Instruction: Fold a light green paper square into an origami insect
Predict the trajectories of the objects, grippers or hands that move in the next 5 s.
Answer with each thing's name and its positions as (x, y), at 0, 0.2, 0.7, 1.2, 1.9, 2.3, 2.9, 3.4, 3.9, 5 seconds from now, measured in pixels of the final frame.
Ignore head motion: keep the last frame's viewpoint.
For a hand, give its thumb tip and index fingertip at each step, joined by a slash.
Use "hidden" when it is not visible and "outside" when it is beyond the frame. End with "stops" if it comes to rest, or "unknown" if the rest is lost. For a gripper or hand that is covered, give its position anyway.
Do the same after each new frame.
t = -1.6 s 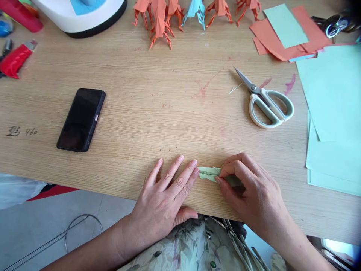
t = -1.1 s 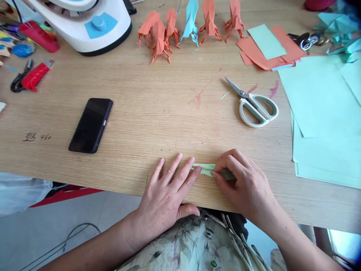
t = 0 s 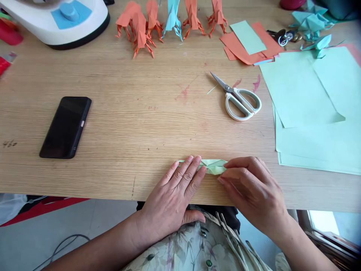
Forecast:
left hand: (210, 224)/(205, 168) (209, 221)/(209, 170) (210, 216)/(209, 170) (210, 214)/(209, 169) (209, 211)/(209, 170) (210, 210)/(209, 169) (208, 208)/(209, 169) stops
right hand: (226, 177)/(223, 178) (220, 174)/(218, 175) (221, 175)/(220, 179) (228, 179)/(224, 179) (219, 174)/(221, 180) (223, 174)/(225, 181) (222, 170)/(234, 176) (234, 165)/(253, 171) (240, 167)/(258, 175) (239, 162)/(252, 172)

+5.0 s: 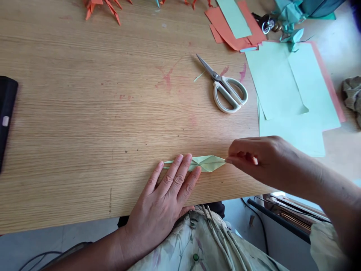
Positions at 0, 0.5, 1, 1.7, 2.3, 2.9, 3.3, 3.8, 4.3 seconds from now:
left hand: (202, 207)/(200, 167) (201, 205)/(199, 167) (201, 206)/(196, 166) (198, 209)/(194, 166) (195, 206)/(198, 168) (199, 204)/(197, 167) (196, 205)/(197, 166) (210, 225)/(202, 168) (208, 219)/(199, 168)
right hand: (229, 158)/(241, 166) (207, 166)/(212, 170) (209, 164)/(213, 168) (205, 164)/(213, 167) (220, 171)/(213, 172) (208, 190)/(201, 173) (203, 184)/(198, 165) (205, 179)/(199, 174) (213, 194)/(206, 182)

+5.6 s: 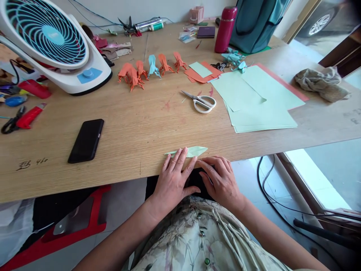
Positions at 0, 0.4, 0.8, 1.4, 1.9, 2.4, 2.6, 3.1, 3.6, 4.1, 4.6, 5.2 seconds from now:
light green folded origami paper: (189, 152) (190, 156) (189, 153) (186, 149) (183, 151) (182, 152) (180, 153) (188, 153) (189, 161) stops
left hand: (201, 189)/(196, 157) (197, 192)/(191, 160) (200, 182)/(189, 155) (184, 174)/(185, 150) (179, 171)/(185, 153) (182, 174)/(179, 154) (180, 175)/(175, 154) (197, 180)/(190, 153) (183, 172)/(188, 165) (182, 172)/(188, 167) (187, 170)/(188, 170) (189, 169)/(189, 170)
right hand: (203, 172)/(197, 162) (201, 172)/(196, 162) (196, 172)/(191, 160) (187, 166)/(183, 150) (185, 170)/(183, 151) (185, 170)/(183, 150) (185, 170)/(183, 150) (187, 171)/(183, 153) (203, 170)/(198, 164) (201, 169)/(198, 166) (201, 167)/(200, 168) (198, 167)/(197, 167)

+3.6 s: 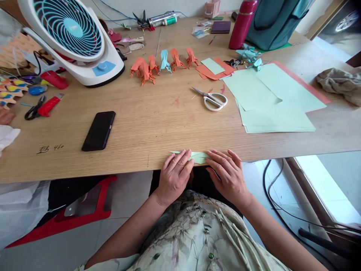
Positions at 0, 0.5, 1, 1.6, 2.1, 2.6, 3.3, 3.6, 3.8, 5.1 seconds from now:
left hand: (189, 168)/(195, 161) (188, 167)/(194, 163) (194, 166)/(195, 166) (195, 165)/(195, 166) (195, 164)/(195, 166) (195, 161)/(197, 164) (195, 163)/(197, 163) (195, 163)/(196, 163) (196, 163)/(196, 163) (193, 162)/(194, 161)
right hand: (210, 167)/(205, 161) (208, 166)/(205, 163) (208, 165)/(207, 165) (205, 164)/(204, 164) (207, 163)/(206, 163) (211, 162)/(211, 163) (211, 162)/(210, 163) (210, 160)/(211, 162) (210, 160)/(211, 163) (203, 158)/(211, 163)

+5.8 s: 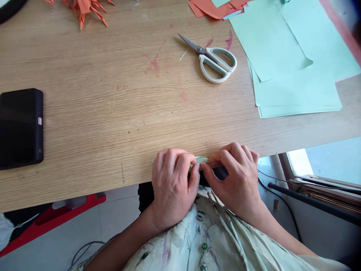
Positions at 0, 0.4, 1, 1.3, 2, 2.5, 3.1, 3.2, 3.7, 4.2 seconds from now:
light green folded origami paper: (199, 160) (199, 161) (198, 160) (199, 161) (193, 164) (191, 162) (191, 165) (192, 165) (191, 162) (190, 160)
left hand: (194, 164)/(194, 165) (194, 164)/(195, 166) (193, 164)/(194, 167) (192, 162)/(194, 166) (189, 164)/(194, 162) (186, 161)/(194, 159) (174, 181)/(191, 177) (174, 182)/(192, 176) (173, 183)/(192, 172) (176, 181)/(193, 170)
right hand: (204, 161)/(212, 165) (212, 160)/(217, 167) (209, 161)/(217, 159) (214, 159)/(217, 160) (206, 178)/(200, 165) (202, 180)/(198, 163) (203, 179)/(201, 164) (202, 180)/(200, 165) (198, 181)/(192, 166) (198, 180)/(195, 166)

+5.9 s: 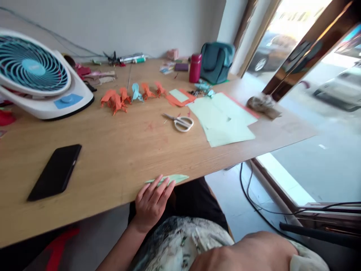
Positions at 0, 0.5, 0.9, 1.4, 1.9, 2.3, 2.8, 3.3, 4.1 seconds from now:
light green folded origami paper: (169, 180) (167, 179) (167, 176) (166, 173) (164, 187) (168, 185) (173, 178) (176, 181) (176, 179)
left hand: (166, 189)/(175, 182) (164, 188)/(174, 182) (163, 189)/(173, 180) (171, 193)/(171, 176) (160, 186)/(169, 186) (169, 184)/(168, 178) (175, 180)/(173, 178) (167, 194)/(173, 187) (168, 191)/(173, 182)

